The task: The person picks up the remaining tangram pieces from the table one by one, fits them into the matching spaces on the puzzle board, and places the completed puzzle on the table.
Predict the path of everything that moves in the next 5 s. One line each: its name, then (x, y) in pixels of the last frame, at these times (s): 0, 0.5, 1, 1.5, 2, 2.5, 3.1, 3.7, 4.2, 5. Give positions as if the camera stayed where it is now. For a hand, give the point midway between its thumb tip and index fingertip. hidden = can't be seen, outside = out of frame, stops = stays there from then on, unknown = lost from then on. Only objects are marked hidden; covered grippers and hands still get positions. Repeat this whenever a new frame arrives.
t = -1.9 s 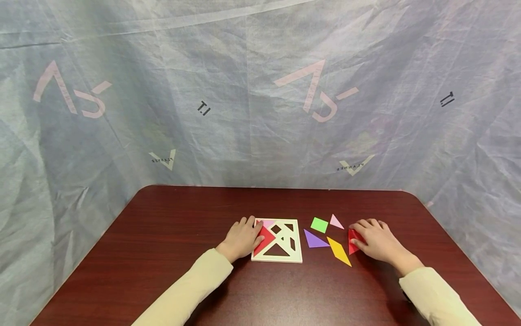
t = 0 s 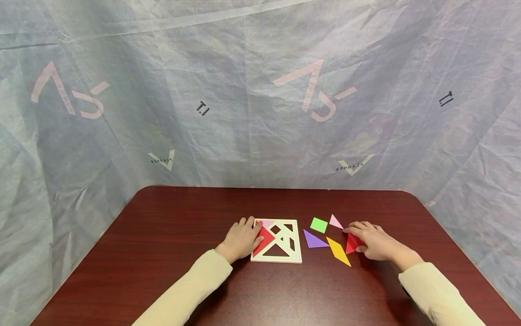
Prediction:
large red triangle piece: (353, 243) (354, 243) (354, 243) (354, 244) (355, 244) (356, 244) (358, 241) (350, 238) (342, 238) (318, 244)
right hand: (353, 241) (353, 241) (353, 245) (353, 246) (355, 241) (358, 237) (361, 234) (354, 231) (345, 231) (323, 235)

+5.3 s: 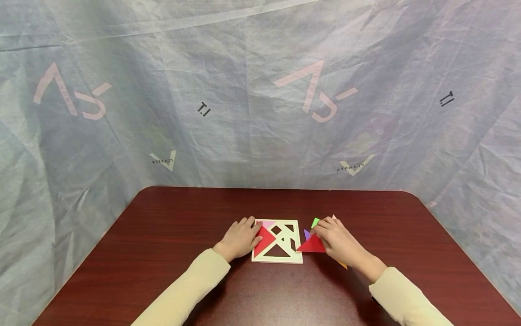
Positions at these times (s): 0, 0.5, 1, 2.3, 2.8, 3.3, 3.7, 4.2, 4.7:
large red triangle piece: (313, 245) (302, 247) (291, 249) (277, 252) stops
right hand: (318, 236) (305, 238) (294, 240) (277, 242) stops

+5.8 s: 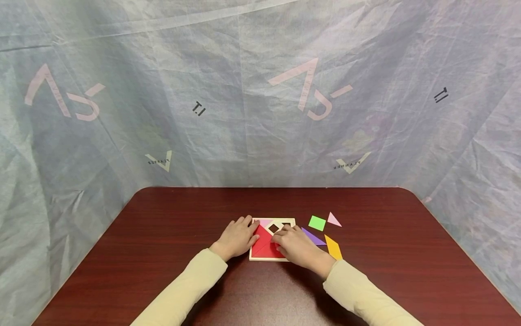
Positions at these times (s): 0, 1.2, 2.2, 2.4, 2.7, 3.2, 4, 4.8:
right hand: (276, 247) (280, 247) (307, 240) (314, 240) (320, 241) (329, 243) (330, 247) (332, 248)

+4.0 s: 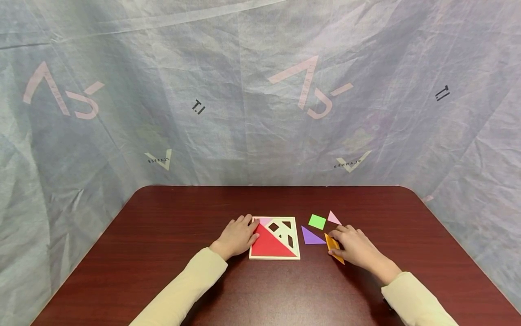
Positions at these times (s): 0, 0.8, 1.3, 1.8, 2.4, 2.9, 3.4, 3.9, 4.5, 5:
yellow parallelogram piece: (335, 249) (335, 248) (335, 248) (335, 247) (335, 247) (334, 245) (332, 246) (332, 244) (325, 241) (316, 237)
right hand: (330, 246) (332, 247) (333, 247) (333, 247) (332, 247) (333, 245) (334, 242) (332, 239) (326, 234) (317, 230)

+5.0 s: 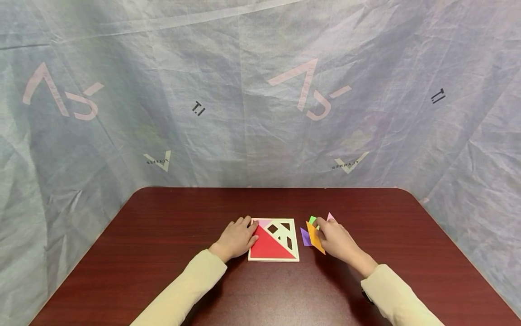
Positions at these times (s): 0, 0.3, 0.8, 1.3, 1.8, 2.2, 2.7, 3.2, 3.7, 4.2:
yellow parallelogram piece: (315, 238) (310, 235) (302, 234) (296, 236) (290, 236) (288, 238) stops
right hand: (317, 231) (312, 229) (304, 229) (297, 228) (292, 229) (290, 230) (290, 232) (289, 234) (289, 235) (292, 240)

